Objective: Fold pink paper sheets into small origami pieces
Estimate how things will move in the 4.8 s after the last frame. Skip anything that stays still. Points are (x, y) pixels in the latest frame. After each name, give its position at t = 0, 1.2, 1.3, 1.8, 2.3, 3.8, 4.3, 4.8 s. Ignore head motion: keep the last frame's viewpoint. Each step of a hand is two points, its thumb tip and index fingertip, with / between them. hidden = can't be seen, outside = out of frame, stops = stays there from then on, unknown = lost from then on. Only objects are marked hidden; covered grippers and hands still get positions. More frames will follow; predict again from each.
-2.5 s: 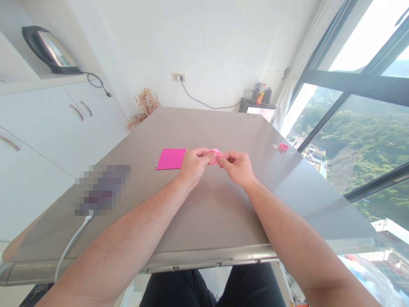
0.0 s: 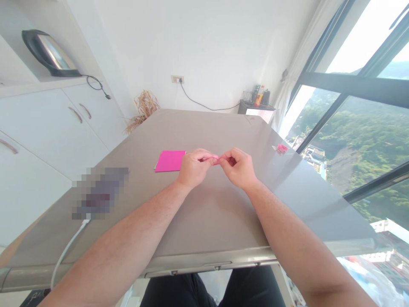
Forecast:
folded light pink paper: (215, 160) (214, 161) (214, 160) (218, 156) (223, 156) (220, 162) stops
left hand: (217, 159)/(217, 159) (218, 159)/(216, 160) (216, 158)/(215, 158) (219, 157)/(218, 157) (217, 157)/(213, 149) (214, 158)/(217, 156) stops
right hand: (223, 161)/(223, 164) (219, 159)/(220, 158) (220, 158)/(222, 157) (219, 159)/(220, 161) (220, 157)/(217, 158) (221, 161)/(219, 167) stops

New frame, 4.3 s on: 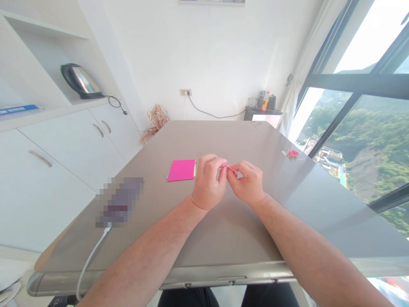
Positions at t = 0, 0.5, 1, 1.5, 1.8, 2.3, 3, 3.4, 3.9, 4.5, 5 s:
left hand: (223, 168)/(227, 164) (222, 167)/(226, 163) (225, 165)/(220, 155) (229, 165)/(228, 166) (227, 164)/(227, 166) (229, 166)/(227, 167) (229, 169)/(227, 169) (229, 168)/(227, 168) (228, 167)/(227, 170) (230, 170)/(226, 175) (227, 171)/(225, 175)
right hand: (230, 169)/(229, 175) (231, 169)/(230, 176) (229, 167)/(229, 169) (224, 168)/(230, 172) (224, 168)/(229, 171) (222, 170)/(228, 173) (224, 174)/(229, 177) (224, 172)/(230, 177) (227, 169)/(231, 172) stops

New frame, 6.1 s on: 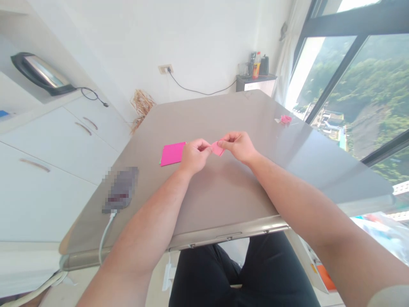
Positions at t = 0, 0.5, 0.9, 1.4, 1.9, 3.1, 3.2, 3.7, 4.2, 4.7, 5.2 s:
folded light pink paper: (217, 148) (212, 138) (214, 149) (215, 152) (213, 140) stops
left hand: (212, 149)/(211, 152) (207, 144)/(205, 146) (213, 149)/(213, 146) (212, 146)/(210, 150) (209, 143)/(207, 141) stops
right hand: (218, 144)/(220, 146) (218, 142)/(220, 145) (221, 146)/(222, 149) (218, 146)/(221, 149) (220, 142)/(223, 145) (218, 144)/(222, 141) (218, 144)/(219, 141) (219, 141)/(214, 140) stops

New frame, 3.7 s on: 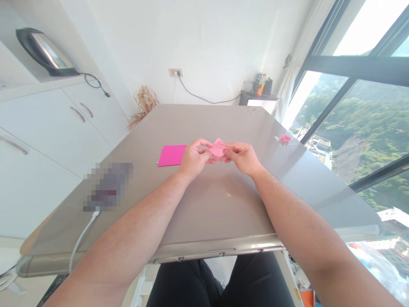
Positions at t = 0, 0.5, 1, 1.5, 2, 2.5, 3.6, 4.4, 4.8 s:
right hand: (223, 150)/(218, 148) (223, 151)/(217, 148) (226, 153)/(217, 148) (228, 153)/(217, 148) (229, 153)/(218, 149) (229, 153)/(218, 148) (227, 152)/(221, 151) (225, 150)/(225, 138) (221, 148)/(220, 151)

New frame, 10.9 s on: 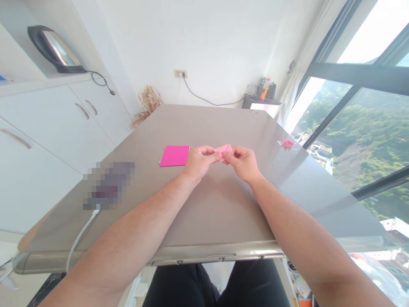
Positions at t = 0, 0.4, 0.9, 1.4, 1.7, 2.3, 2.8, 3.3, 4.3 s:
right hand: (223, 154)/(225, 160) (223, 154)/(226, 160) (223, 154)/(227, 160) (223, 154)/(225, 159) (223, 155)/(224, 156) (220, 151)/(221, 155) (224, 152)/(223, 155) (223, 157)/(223, 158) (229, 157)/(221, 153)

